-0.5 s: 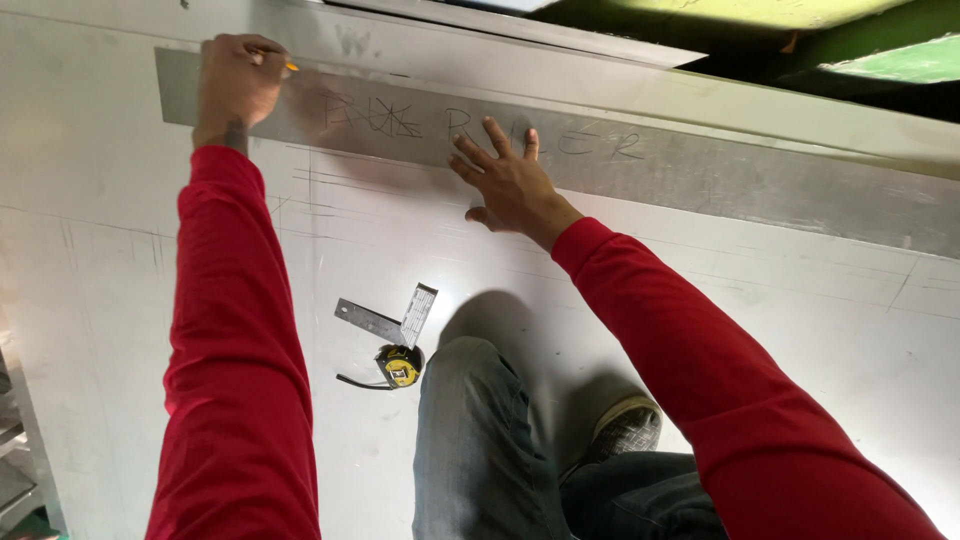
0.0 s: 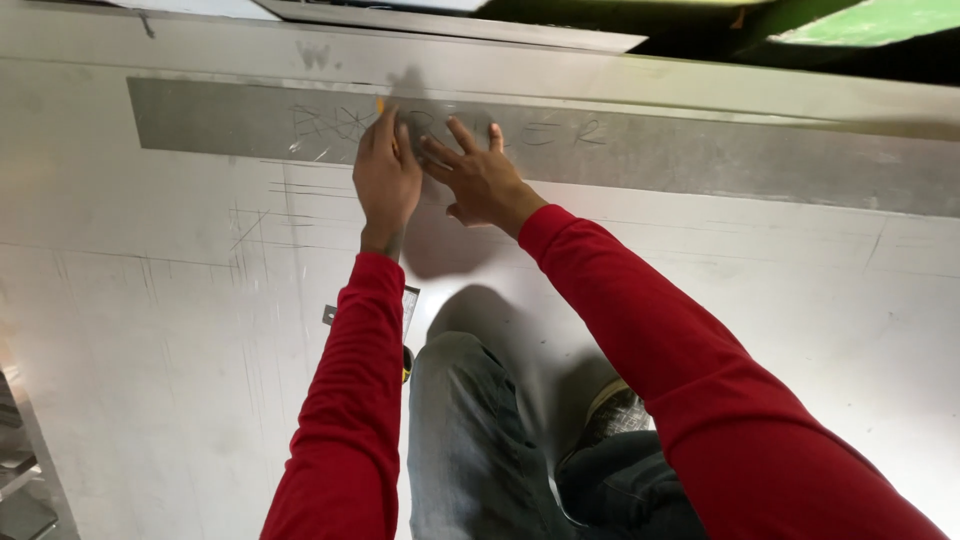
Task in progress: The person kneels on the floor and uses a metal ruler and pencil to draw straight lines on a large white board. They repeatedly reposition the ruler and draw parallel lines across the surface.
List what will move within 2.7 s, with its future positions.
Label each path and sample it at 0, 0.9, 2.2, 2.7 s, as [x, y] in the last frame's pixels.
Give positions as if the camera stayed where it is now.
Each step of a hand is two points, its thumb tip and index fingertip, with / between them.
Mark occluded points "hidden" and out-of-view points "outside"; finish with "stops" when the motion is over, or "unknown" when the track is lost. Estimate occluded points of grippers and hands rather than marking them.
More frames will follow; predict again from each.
long metal ruler: [607, 147] [582, 148] [621, 147] [615, 173]
yellow pencil: [381, 110] [456, 129] [816, 125] [634, 136]
left hand: [397, 127]/[394, 106] [473, 138]/[460, 124] [823, 146]/[828, 133] [620, 225]/[654, 145]
right hand: [448, 213]/[414, 159] [817, 172]/[929, 164] [809, 173]/[929, 124] [806, 257]/[894, 186]

